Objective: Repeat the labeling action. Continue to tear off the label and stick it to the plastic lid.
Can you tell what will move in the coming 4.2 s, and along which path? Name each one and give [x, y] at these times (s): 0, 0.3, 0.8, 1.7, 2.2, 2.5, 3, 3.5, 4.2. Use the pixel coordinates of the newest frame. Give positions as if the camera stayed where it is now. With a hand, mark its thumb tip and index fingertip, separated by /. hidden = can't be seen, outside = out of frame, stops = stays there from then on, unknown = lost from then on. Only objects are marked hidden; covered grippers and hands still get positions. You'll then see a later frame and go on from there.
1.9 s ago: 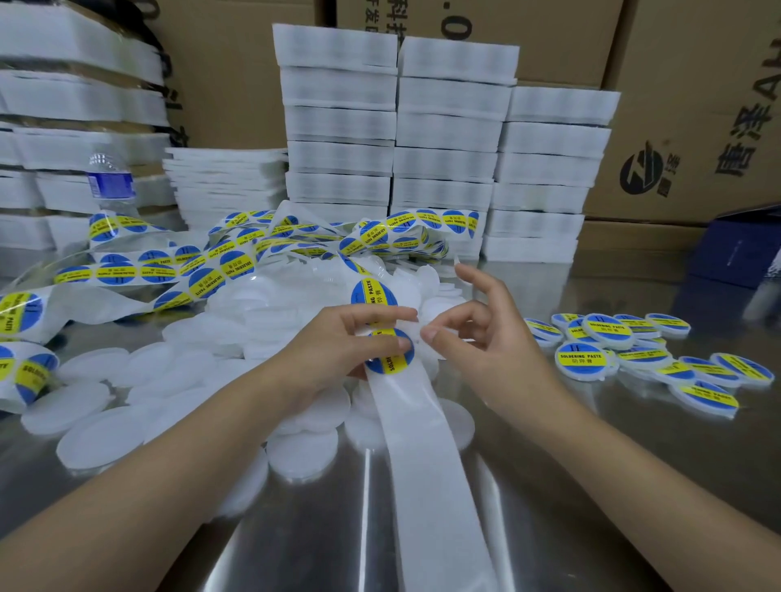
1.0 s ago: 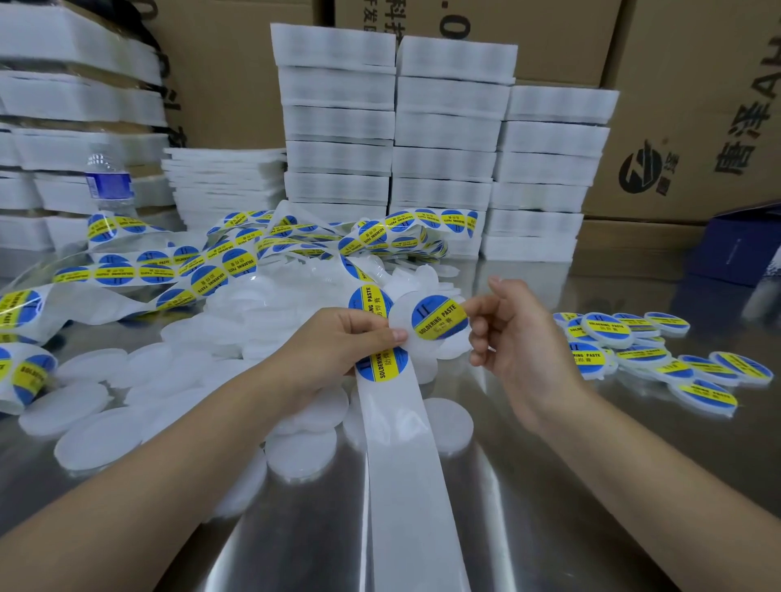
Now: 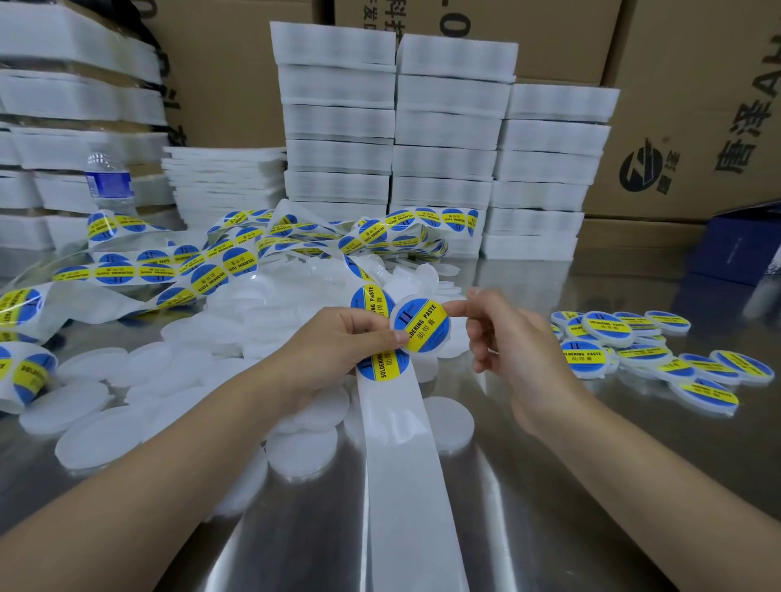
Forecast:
round white plastic lid: [420, 322] [420, 325] [426, 332] [430, 350] [423, 345] [424, 348] [427, 343] [537, 337] [531, 335]
round blue and yellow label: [421, 325] [421, 327] [426, 329] [429, 349] [423, 344] [424, 348] [427, 342] [537, 336] [531, 334]
round blue and yellow label: [383, 361] [383, 363] [379, 374] [385, 383] [380, 378] [385, 378] [381, 375] [382, 365] [383, 357]
left hand: [412, 337]/[413, 351] [410, 340]/[411, 354] [417, 347]/[420, 361] [422, 357]/[424, 368] [418, 349]/[415, 363] [413, 331]/[421, 355] [412, 324]/[420, 350] [406, 320]/[422, 344] [395, 345]/[419, 326]
right hand: [466, 291]/[438, 313] [472, 291]/[456, 288] [415, 334]/[428, 320] [430, 312]/[449, 332] [397, 358]/[418, 327] [413, 333]/[432, 327] [397, 378]/[407, 309] [522, 344]/[555, 313] [521, 338]/[525, 314]

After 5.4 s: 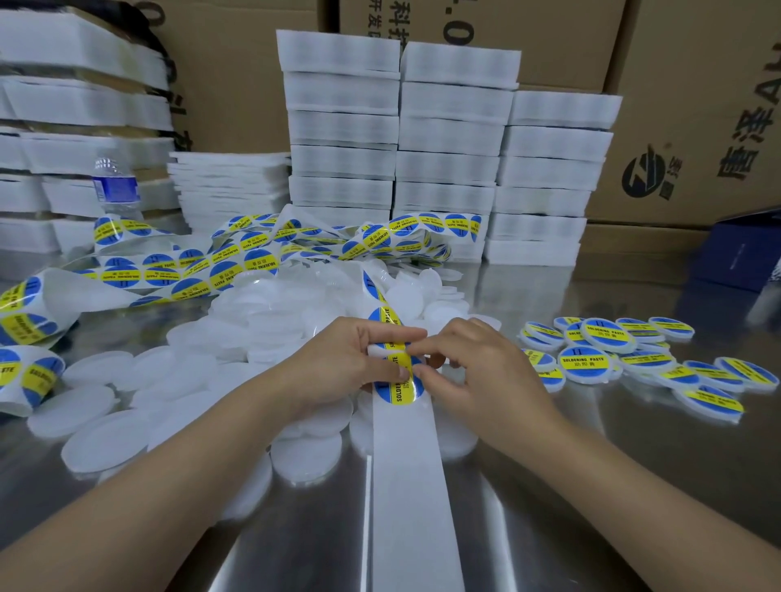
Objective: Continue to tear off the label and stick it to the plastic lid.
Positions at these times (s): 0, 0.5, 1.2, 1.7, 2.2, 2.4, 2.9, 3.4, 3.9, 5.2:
long white backing strip of round labels: [399, 388] [388, 381] [367, 360] [371, 366] [387, 370] [383, 372] [366, 375] [397, 382] stops
round white plastic lid: [451, 436] [451, 436] [451, 436] [445, 422] [457, 351] [455, 350] [457, 345] [433, 347] [429, 337] [432, 344]
round blue and yellow label: [399, 382] [387, 383] [411, 331] [424, 302] [481, 243] [477, 247] [482, 243] [465, 242] [453, 297] [432, 343]
round blue and yellow label: [388, 327] [388, 326] [365, 333] [369, 359] [387, 367] [383, 372] [371, 444] [422, 489] [422, 475] [424, 481]
round blue and yellow label: hidden hidden hidden [351, 309] [368, 324] [359, 328] [366, 378] [405, 418] [405, 407] [405, 412]
left hand: [406, 375]/[429, 336] [396, 317]/[419, 305] [361, 286]/[370, 248] [355, 320]/[368, 253] [369, 306]/[390, 285] [363, 319]/[360, 249] [372, 323]/[398, 293] [426, 347]/[424, 364] [416, 339]/[422, 354] [416, 352]/[419, 363]
right hand: [419, 367]/[406, 354] [423, 329]/[393, 371] [419, 365]/[429, 315] [423, 441]/[415, 314] [431, 368]/[461, 252] [431, 369]/[459, 256] [432, 363]/[465, 253] [408, 370]/[445, 259] [503, 272]/[472, 304] [496, 307]/[453, 330]

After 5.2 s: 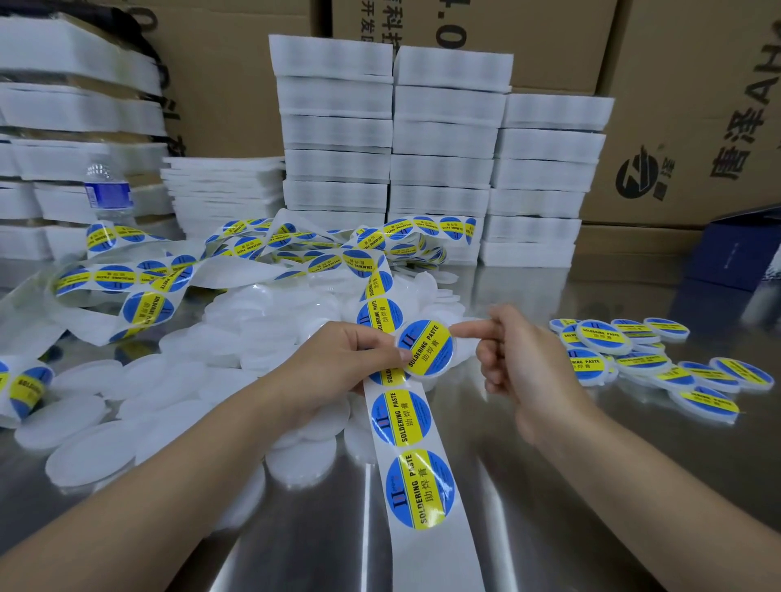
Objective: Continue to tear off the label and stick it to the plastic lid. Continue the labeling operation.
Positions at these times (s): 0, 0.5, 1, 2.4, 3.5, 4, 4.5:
long white backing strip of round labels: [393, 391] [393, 396] [391, 401] [401, 393] [427, 374] [393, 345] [359, 350]
round white plastic lid: [426, 349] [431, 351] [435, 362] [517, 357] [525, 354] stops
round blue and yellow label: [426, 348] [431, 350] [434, 361] [516, 354] [525, 352] stops
round blue and yellow label: [420, 488] [410, 509] [397, 519] [418, 516] [439, 562] hidden hidden
round blue and yellow label: [400, 417] [399, 430] [392, 438] [406, 439] [446, 479] hidden hidden
left hand: [410, 357]/[413, 368] [420, 359]/[428, 367] [420, 367]/[426, 375] [405, 387]/[440, 371] [402, 318]/[393, 314] [371, 333]/[397, 312] [322, 253]/[353, 295]
right hand: [490, 311]/[447, 335] [434, 332]/[429, 324] [411, 339]/[430, 352] [502, 354]/[526, 334] [447, 368]/[452, 368] [418, 324]/[421, 319] [385, 378]/[361, 392]

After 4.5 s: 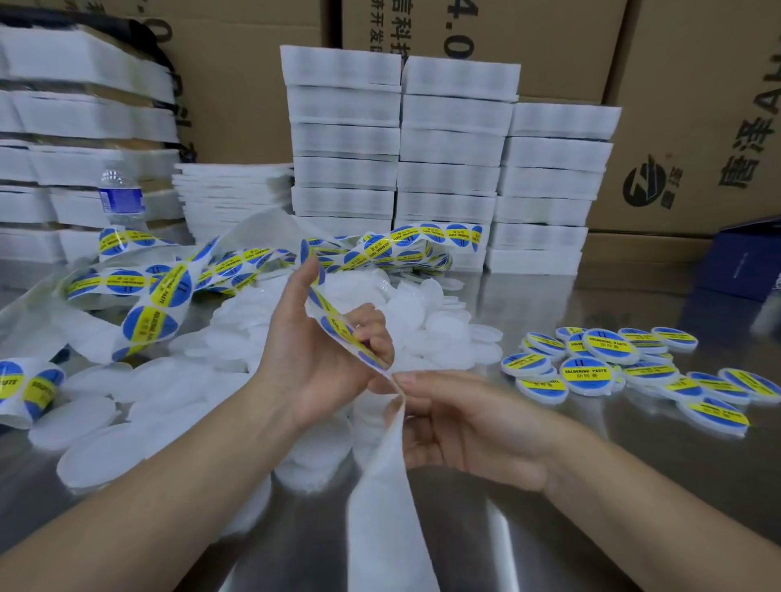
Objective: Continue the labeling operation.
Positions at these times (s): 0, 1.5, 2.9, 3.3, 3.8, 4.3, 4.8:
long white backing strip of round labels: [366, 356] [322, 368] [317, 358] [317, 340] [318, 325] [364, 387] [339, 392]
round white plastic lid: [387, 452] [387, 452] [387, 452] [387, 452] [387, 452] [402, 409] [414, 373]
round blue and yellow label: hidden [395, 424] [395, 394] [392, 395] [404, 315] [427, 319] [447, 322]
round blue and yellow label: hidden [351, 389] [326, 362] [331, 354] [337, 343] [379, 442] [332, 462]
left hand: [331, 260]/[361, 302] [256, 289]/[271, 267] [253, 289]/[257, 266] [263, 292]/[229, 255] [290, 271]/[295, 264] [364, 338]/[382, 319] [354, 353]/[383, 347]
right hand: [393, 385]/[368, 398] [409, 419]/[377, 390] [413, 393]/[400, 366] [406, 401]/[418, 386] [418, 368]/[412, 318] [387, 428]/[387, 328] [419, 368]/[442, 297]

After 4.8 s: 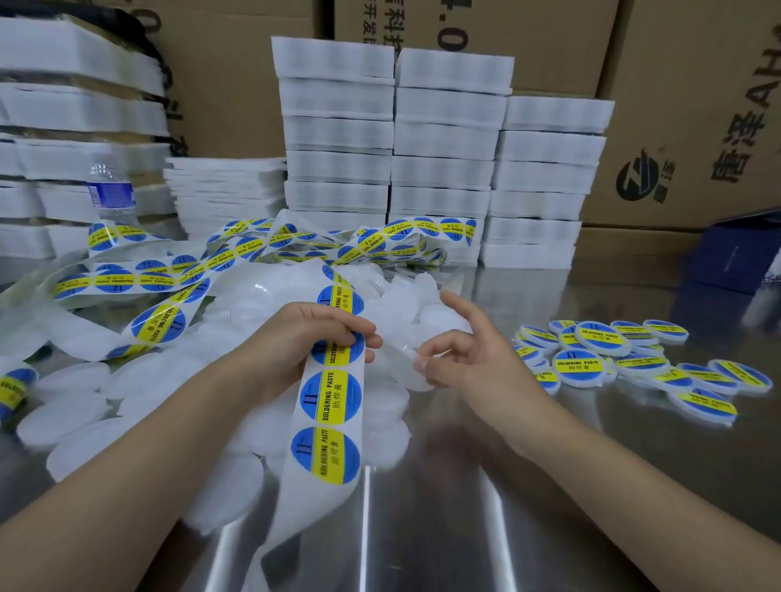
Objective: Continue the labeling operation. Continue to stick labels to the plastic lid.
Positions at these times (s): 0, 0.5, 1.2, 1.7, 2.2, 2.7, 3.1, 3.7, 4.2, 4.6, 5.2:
long white backing strip of round labels: [332, 385] [376, 394] [364, 395] [363, 395] [362, 396] [363, 399] [378, 406] [385, 426] [381, 406] [383, 392] [385, 386]
round white plastic lid: [406, 365] [417, 337] [413, 340] [414, 340] [411, 341] [415, 346] [427, 343] [440, 367] [428, 340] [520, 312] [566, 329]
round blue and yellow label: [439, 315] [446, 279] [428, 325] [416, 339] [411, 339] [415, 345] [427, 339] [440, 366] [428, 339] [520, 309] [566, 326]
round blue and yellow label: [325, 454] [401, 464] [372, 475] [371, 476] [368, 477] [368, 486] [378, 510] [382, 540] [393, 500] [411, 463] [414, 441]
left hand: [347, 347]/[375, 339] [403, 354]/[407, 347] [397, 353]/[404, 357] [400, 353]/[402, 360] [400, 353]/[400, 362] [404, 357]/[403, 367] [432, 364]/[423, 367] [447, 385]/[434, 395] [426, 353]/[419, 371] [401, 327]/[413, 346] [392, 340]/[406, 321]
right hand: [412, 360]/[435, 289] [438, 329]/[447, 285] [469, 294]/[462, 337] [462, 310]/[442, 346] [460, 312]/[434, 345] [463, 303]/[440, 323] [421, 334]/[405, 339] [432, 321]/[459, 367] [402, 373]/[419, 302] [503, 325]/[532, 290] [556, 333]/[566, 308]

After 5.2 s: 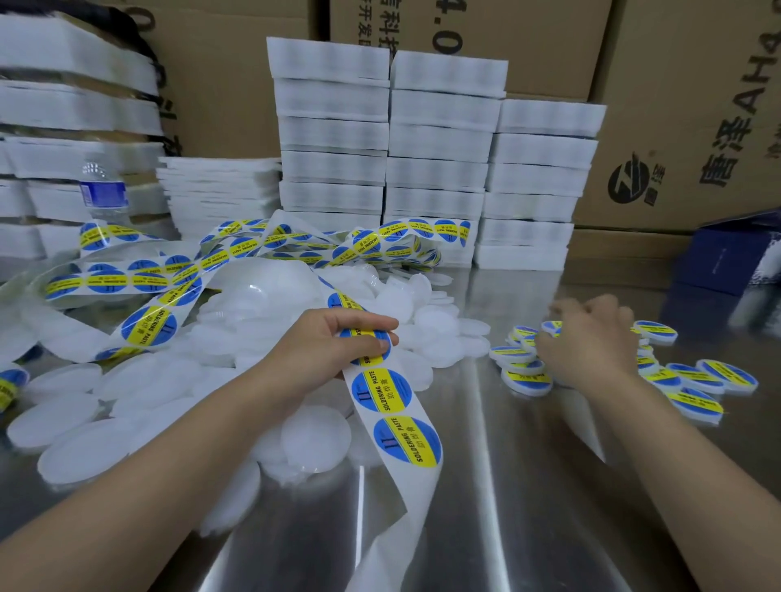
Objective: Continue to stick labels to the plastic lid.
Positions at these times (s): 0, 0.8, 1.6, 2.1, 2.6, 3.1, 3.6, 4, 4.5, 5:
long white backing strip of round labels: [379, 386] [381, 376] [371, 372] [373, 363] [375, 365] [360, 360] [375, 382] stops
round white plastic lid: [558, 330] [544, 345] stops
round blue and yellow label: [558, 327] [544, 342] stops
round blue and yellow label: [408, 441] [394, 403] [383, 417] [390, 390] [399, 400] [453, 324] [429, 299] [429, 301] [449, 287] [451, 261]
round white plastic lid: hidden hidden hidden hidden hidden [409, 371] [409, 371] [411, 373] [423, 359] [415, 336]
left hand: [387, 341]/[401, 322] [385, 332]/[399, 292] [371, 332]/[384, 297] [376, 337]/[389, 302] [362, 328]/[373, 298] [346, 320]/[359, 292] [386, 358]/[413, 335] [377, 375]/[410, 322] [398, 356]/[404, 339] [391, 344]/[404, 361]
right hand: [548, 334]/[558, 309] [377, 446]/[360, 361] [373, 425]/[359, 362] [381, 388]/[386, 356] [406, 339]/[405, 374] [514, 259]/[482, 322] [411, 387]/[418, 304] [406, 380]/[422, 306] [413, 366]/[438, 290] [405, 362]/[439, 276]

